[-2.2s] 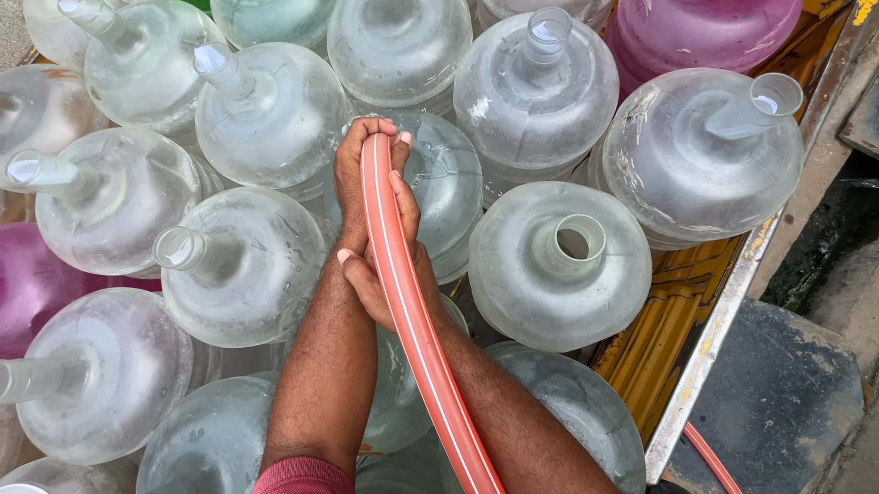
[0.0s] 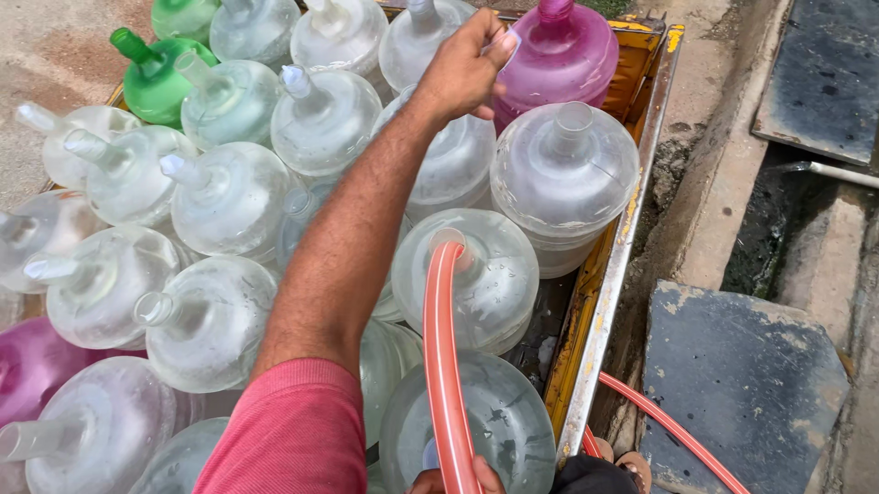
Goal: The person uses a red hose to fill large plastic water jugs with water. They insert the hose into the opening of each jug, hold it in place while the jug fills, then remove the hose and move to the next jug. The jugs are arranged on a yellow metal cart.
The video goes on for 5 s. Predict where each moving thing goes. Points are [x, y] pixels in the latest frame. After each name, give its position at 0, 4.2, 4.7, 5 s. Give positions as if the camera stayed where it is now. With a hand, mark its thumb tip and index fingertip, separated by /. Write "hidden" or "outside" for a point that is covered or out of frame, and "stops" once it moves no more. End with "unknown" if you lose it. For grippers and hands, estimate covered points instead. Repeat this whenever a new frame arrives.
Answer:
left hand: [508, 45]/[494, 57] [292, 180]/[283, 188] [298, 169]/[295, 178] [304, 177]/[297, 174]

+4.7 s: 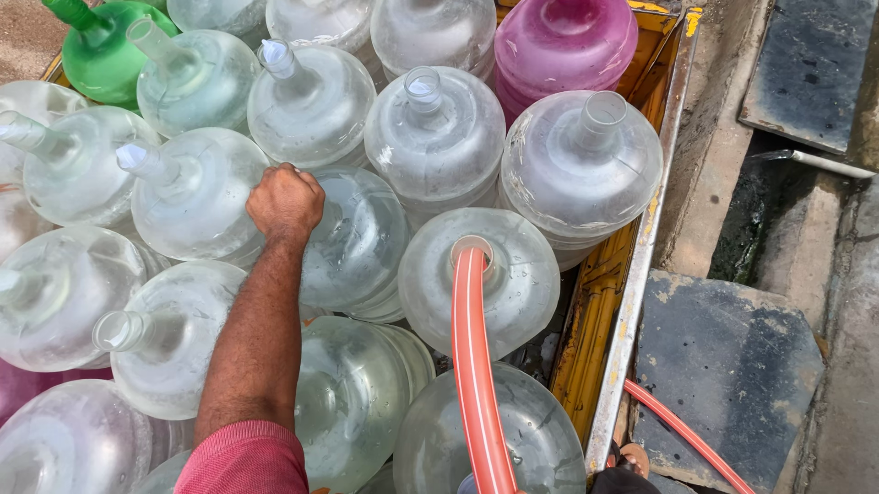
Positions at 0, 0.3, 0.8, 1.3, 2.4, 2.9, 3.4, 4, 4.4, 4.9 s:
red hose with white stripes: hidden hidden [503, 414] [460, 422] [411, 389] [448, 426] [455, 418] [452, 405] [457, 415] [448, 408]
left hand: [298, 179]/[293, 189] [304, 188]/[294, 183] [432, 275]/[459, 223] [496, 309]/[477, 280] [484, 286]/[474, 274] [476, 298]/[464, 287] [491, 302]/[473, 287] stops

